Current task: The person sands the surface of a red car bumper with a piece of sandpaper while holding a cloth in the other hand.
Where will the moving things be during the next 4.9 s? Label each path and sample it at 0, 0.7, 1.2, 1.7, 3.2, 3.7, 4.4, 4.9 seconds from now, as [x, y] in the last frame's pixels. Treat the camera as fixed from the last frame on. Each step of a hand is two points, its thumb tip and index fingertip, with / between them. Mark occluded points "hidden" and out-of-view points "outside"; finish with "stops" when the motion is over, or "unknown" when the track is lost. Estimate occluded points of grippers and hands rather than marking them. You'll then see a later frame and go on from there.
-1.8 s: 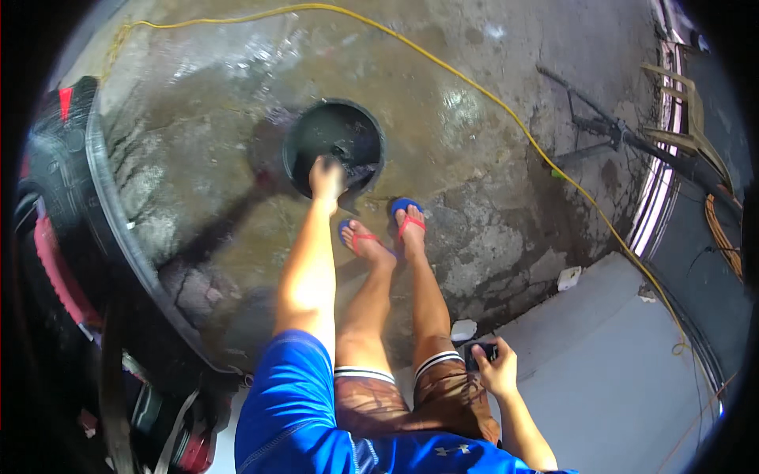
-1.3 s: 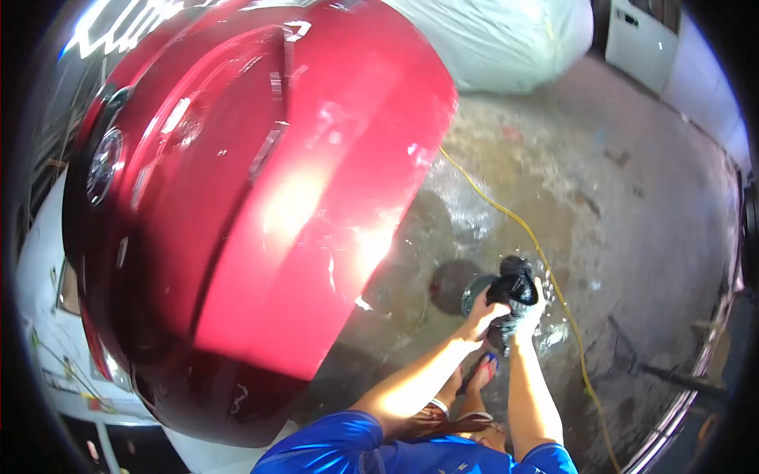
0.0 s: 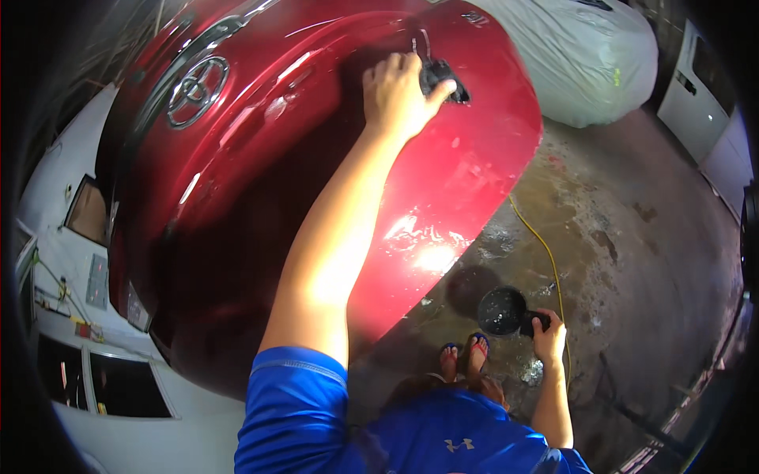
dark gray cloth: [439, 79] [210, 286] [207, 289] [208, 279] [211, 261] [228, 276] [241, 266] [362, 96]
gray sandpaper with yellow backing: [535, 322] [340, 177] [334, 171] [329, 192] [326, 169] [335, 149] [330, 146] [437, 175]
left hand: [449, 89]/[416, 74] [215, 283]/[198, 280] [215, 284]/[198, 282] [217, 275]/[194, 263] [231, 248]/[213, 232] [235, 289]/[202, 275] [276, 277]/[232, 243] [381, 122]/[369, 94]
right hand: [535, 321]/[538, 315] [341, 189]/[330, 158] [339, 191]/[341, 150] [329, 202]/[321, 167] [342, 189]/[337, 151] [349, 182]/[338, 143] [346, 171]/[338, 136] [455, 207]/[445, 165]

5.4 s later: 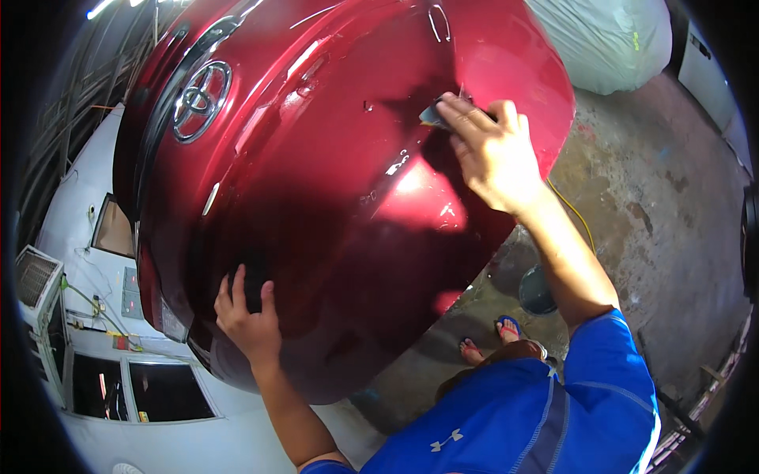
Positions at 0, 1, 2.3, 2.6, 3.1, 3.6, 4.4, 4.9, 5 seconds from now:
dark gray cloth: [250, 286] [238, 296] [242, 291] [242, 288] [246, 282] [249, 290] [219, 291] [217, 289] [208, 298]
gray sandpaper with yellow backing: [439, 116] [414, 151] [374, 76] [331, 127] [414, 33] [416, 74] [286, 198] [402, 119] [365, 207]
left hand: [268, 284]/[241, 267] [257, 295]/[230, 282] [262, 290]/[233, 277] [260, 290]/[233, 278] [263, 289]/[234, 276] [266, 290]/[235, 275] [238, 294]/[213, 273] [237, 294]/[212, 277] [242, 302]/[217, 286]
right hand: [459, 154]/[443, 116] [459, 138]/[428, 116] [408, 83]/[390, 63] [379, 107]/[371, 90] [404, 68]/[405, 49] [437, 104]/[417, 76] [325, 188]/[294, 165] [398, 138]/[392, 118] [355, 232]/[364, 209]

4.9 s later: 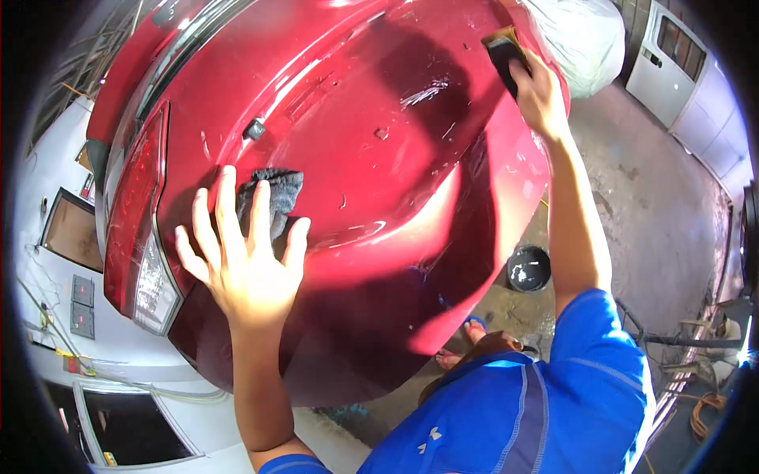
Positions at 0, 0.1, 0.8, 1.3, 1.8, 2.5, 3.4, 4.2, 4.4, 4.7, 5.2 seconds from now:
dark gray cloth: [273, 199] [267, 201] [266, 208] [263, 210] [262, 218] [271, 213] [207, 290] [179, 351] [176, 361] [178, 360] [179, 349]
gray sandpaper with yellow backing: [505, 57] [489, 106] [434, 224] [453, 63] [395, 113] [329, 115] [315, 154] [324, 244] [345, 233] [342, 230] [333, 231]
left hand: [287, 223]/[260, 186] [302, 228]/[283, 187] [365, 243]/[350, 227] [278, 250]/[261, 245] [288, 251]/[269, 246] [311, 227]/[262, 186] [221, 292]/[194, 279] [182, 345]/[169, 347] [180, 350]/[167, 351] [181, 349]/[167, 351] [180, 340]/[165, 343]
right hand: [504, 68]/[490, 58] [483, 124]/[476, 115] [469, 221]/[429, 167] [442, 103]/[445, 72] [411, 136]/[416, 93] [356, 150]/[338, 107] [329, 229]/[306, 188] [348, 264]/[302, 231] [365, 259]/[320, 225] [372, 241]/[324, 217] [361, 253]/[315, 222]

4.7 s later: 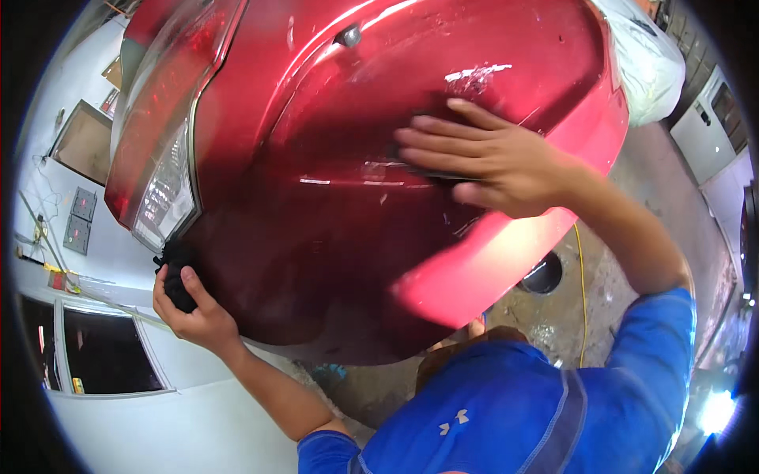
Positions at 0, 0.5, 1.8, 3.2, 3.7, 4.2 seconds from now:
dark gray cloth: [178, 276] [183, 264] [181, 276] [204, 262] [252, 247] [295, 172]
gray sandpaper with yellow backing: [427, 168] [422, 165] [438, 122] [435, 51] [512, 83] [391, 240]
left hand: [185, 264]/[167, 264] [187, 254]/[168, 255] [187, 263]/[168, 262] [213, 256]/[189, 247] [269, 250]/[240, 229] [326, 249]/[374, 228]
right hand: [455, 189]/[411, 149] [445, 198]/[404, 149] [461, 168]/[422, 125] [409, 114]/[400, 67] [519, 105]/[498, 79] [418, 238]/[411, 183]

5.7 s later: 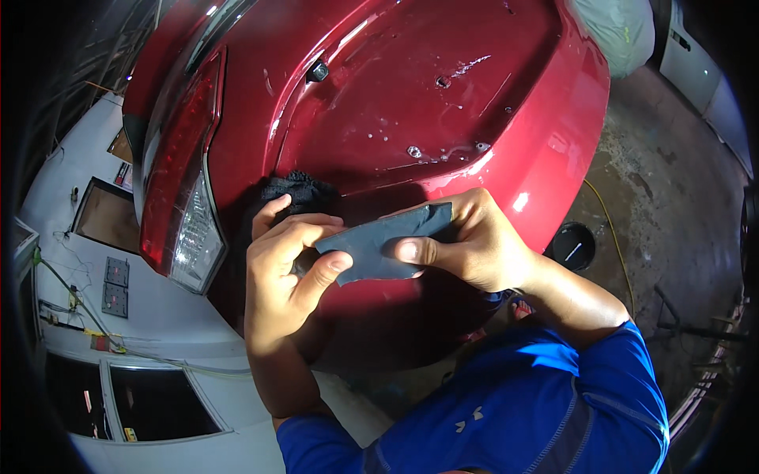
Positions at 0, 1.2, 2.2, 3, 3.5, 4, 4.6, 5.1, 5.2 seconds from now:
dark gray cloth: [291, 201] [289, 207] [296, 193] [287, 201] [284, 204] [297, 214] stops
gray sandpaper with yellow backing: [379, 243] [391, 76] [441, 34] [386, 99] [401, 112] [379, 120] [446, 127] [507, 139] [551, 111]
left hand: [357, 254]/[332, 241] [357, 286]/[318, 265] [347, 279]/[315, 266] [348, 273]/[316, 265] [341, 267]/[308, 262] [305, 219]/[274, 206] [312, 205]/[273, 201] [332, 189]/[324, 145] [380, 169]/[340, 112]
right hand: [397, 251]/[385, 241] [411, 103]/[399, 72] [426, 69]/[415, 59] [428, 107]/[402, 100] [430, 167]/[390, 139] [425, 169]/[387, 145] [400, 162]/[353, 130] [506, 139]/[464, 102] [583, 119]/[546, 88]

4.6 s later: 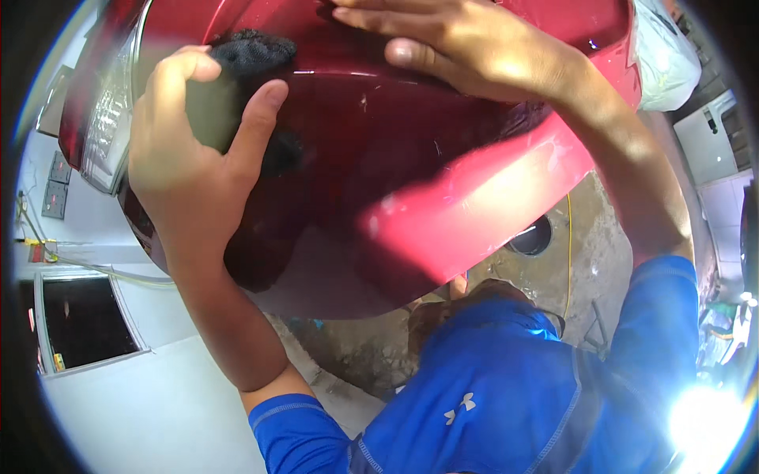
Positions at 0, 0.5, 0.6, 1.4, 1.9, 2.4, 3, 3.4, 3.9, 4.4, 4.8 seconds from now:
dark gray cloth: [241, 92] [236, 90] [235, 89] [228, 84] [228, 84] [228, 84] [201, 125] [187, 129] [184, 152] [184, 152] [175, 172]
gray sandpaper with yellow backing: [485, 47] [554, 94] [604, 94] [487, 204] [483, 219] [538, 175] [454, 93] [467, 94] [508, 246] [497, 155] outside
left hand: [266, 86]/[214, 71] [303, 65]/[315, 3] [376, 64]/outside [469, 172]/[476, 139] [469, 176]/[464, 174] [347, 161]/[317, 125] [215, 123]/[183, 101] [189, 119]/[162, 101] [487, 250]/[489, 219] [360, 205]/[325, 159] [217, 179]/[183, 178]
right hand: [409, 62]/[358, 9] [558, 93]/[515, 33] [637, 122]/[604, 72] [534, 202]/[511, 190] [532, 215]/[524, 197] [557, 206]/[547, 138] [484, 134]/[419, 82] [503, 94]/[422, 43] [525, 260]/[529, 216] [512, 188]/[473, 103] [503, 13]/outside

